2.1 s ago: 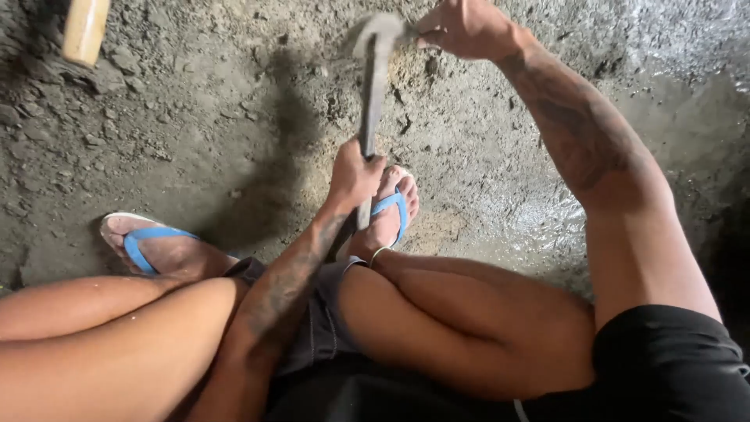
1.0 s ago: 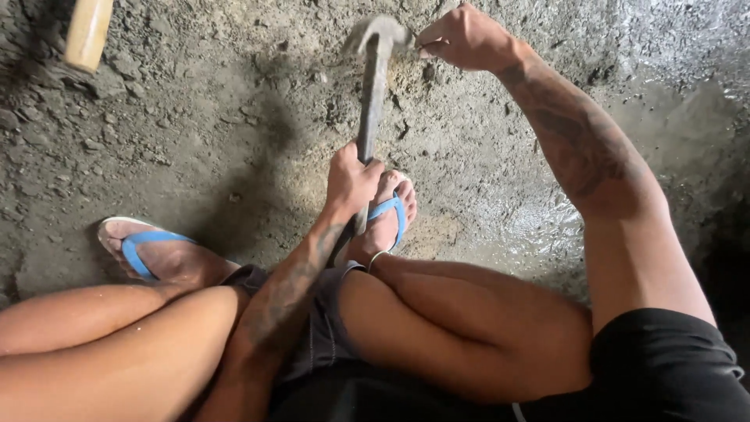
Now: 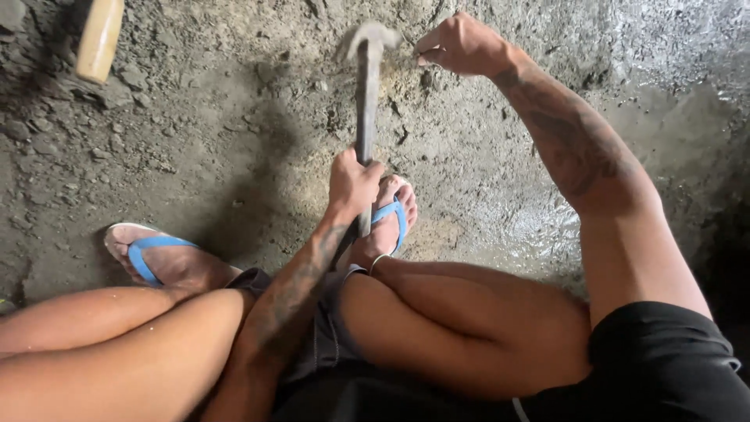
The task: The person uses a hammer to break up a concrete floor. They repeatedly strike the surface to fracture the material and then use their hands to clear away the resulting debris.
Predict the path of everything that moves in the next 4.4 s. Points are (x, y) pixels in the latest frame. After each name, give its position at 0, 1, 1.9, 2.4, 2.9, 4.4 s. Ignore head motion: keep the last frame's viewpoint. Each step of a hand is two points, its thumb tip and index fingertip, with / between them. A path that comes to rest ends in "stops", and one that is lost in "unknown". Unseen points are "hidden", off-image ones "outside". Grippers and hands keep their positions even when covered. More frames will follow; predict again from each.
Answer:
claw hammer: (367, 111) (379, 117) (384, 123) (388, 123) (390, 123) (397, 120)
small metal chisel nail: (428, 50) (431, 56) (436, 58) (439, 56) (443, 61) (457, 64)
left hand: (379, 162)/(375, 165) (385, 167)/(382, 170) (390, 172)/(391, 171) (392, 173)/(393, 172) (397, 170)/(395, 167) (402, 167)/(399, 169)
right hand: (424, 49)/(418, 55) (428, 53)/(421, 57) (425, 53)/(424, 62) (430, 56)/(429, 61) (435, 57)/(429, 61) (450, 60)/(447, 67)

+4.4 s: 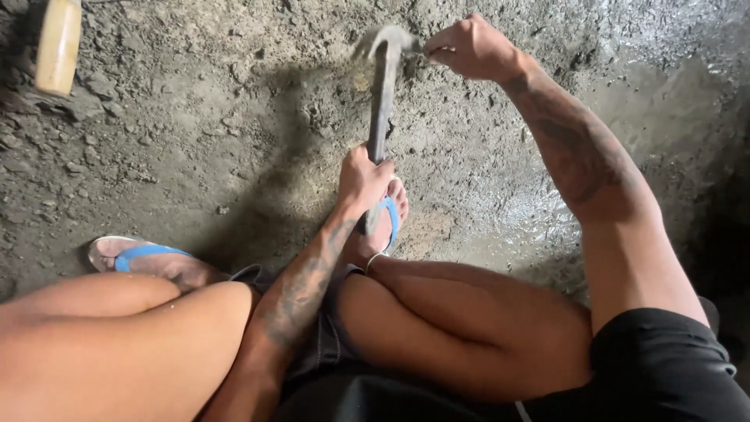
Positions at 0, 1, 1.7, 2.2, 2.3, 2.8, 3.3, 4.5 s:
claw hammer: (380, 113) (346, 97) (349, 104) (333, 99) (332, 101) (349, 103) (353, 99) (359, 108)
small metal chisel nail: (438, 50) (401, 42) (404, 54) (409, 45) (416, 34) (414, 54) stops
left hand: (389, 161)/(386, 163) (362, 159)/(357, 165) (362, 156)/(359, 158) (353, 154)/(347, 163) (351, 156)/(341, 170) (365, 154)/(357, 165) (368, 148)/(362, 155) (371, 144)/(364, 162)
right hand: (431, 46)/(429, 54) (390, 39)/(391, 49) (394, 51)/(398, 64) (413, 43)/(415, 59) (413, 30)/(418, 49) (406, 50)/(407, 64) (405, 55)/(415, 70) (403, 51)/(402, 63)

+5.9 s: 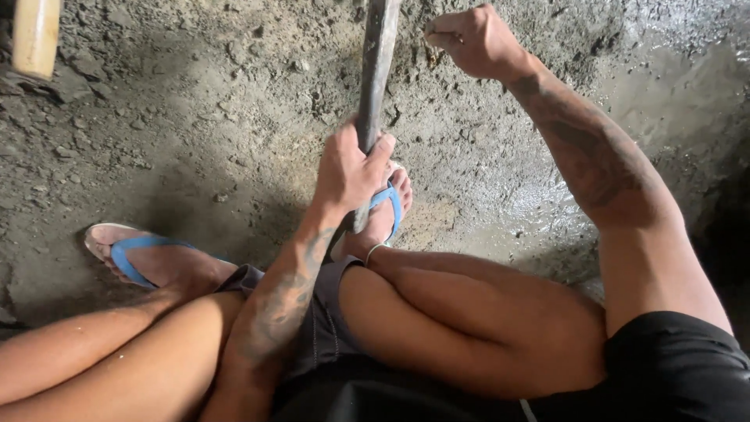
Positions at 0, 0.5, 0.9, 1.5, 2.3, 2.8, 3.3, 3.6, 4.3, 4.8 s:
claw hammer: (374, 76) (377, 79) (370, 74) (387, 101) (357, 85) (359, 105) (333, 94) (366, 120) (362, 105) (370, 113)
small metal chisel nail: (438, 33) (439, 41) (441, 43) (442, 44) (418, 44) (418, 60) (412, 59) (415, 61) (438, 51) (441, 64)
left hand: (391, 139)/(382, 144) (395, 138)/(390, 138) (391, 134)/(384, 131) (390, 151)/(387, 158) (370, 147)/(361, 156) (372, 160)/(361, 171) (354, 155)/(352, 167) (372, 175)/(361, 186) (369, 163)/(367, 165) (377, 164)/(373, 161)
right hand: (431, 30)/(434, 42) (432, 36)/(437, 52) (432, 39)/(441, 59) (433, 43)/(435, 56) (413, 39)/(412, 58) (407, 54)/(411, 66) (403, 57)/(399, 61) (404, 61)/(406, 69) (426, 51)/(426, 58) (430, 60)/(433, 71)

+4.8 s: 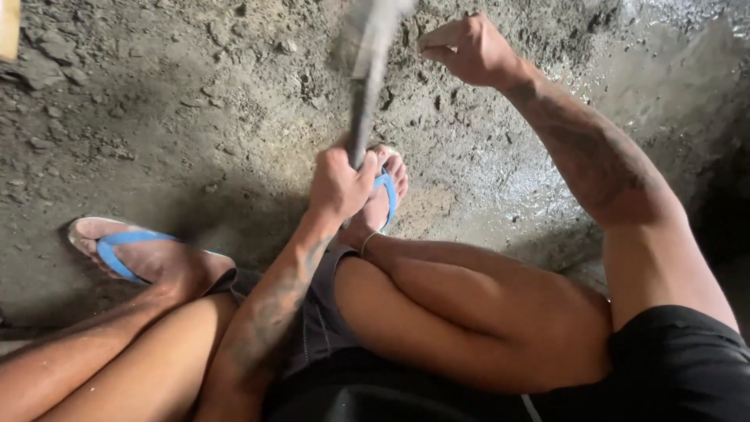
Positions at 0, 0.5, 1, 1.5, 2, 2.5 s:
claw hammer: (364, 100) (375, 103) (378, 111) (382, 115) (358, 92) (379, 95)
left hand: (372, 153)/(368, 149) (378, 153)/(376, 152) (382, 154)/(382, 158) (385, 154)/(381, 162) (371, 152)/(364, 158) (376, 156)/(364, 171)
right hand: (425, 44)/(428, 56) (423, 48)/(426, 60) (425, 49)/(425, 57) (428, 55)/(424, 55) (465, 22)/(456, 36) (577, 86)/(568, 105)

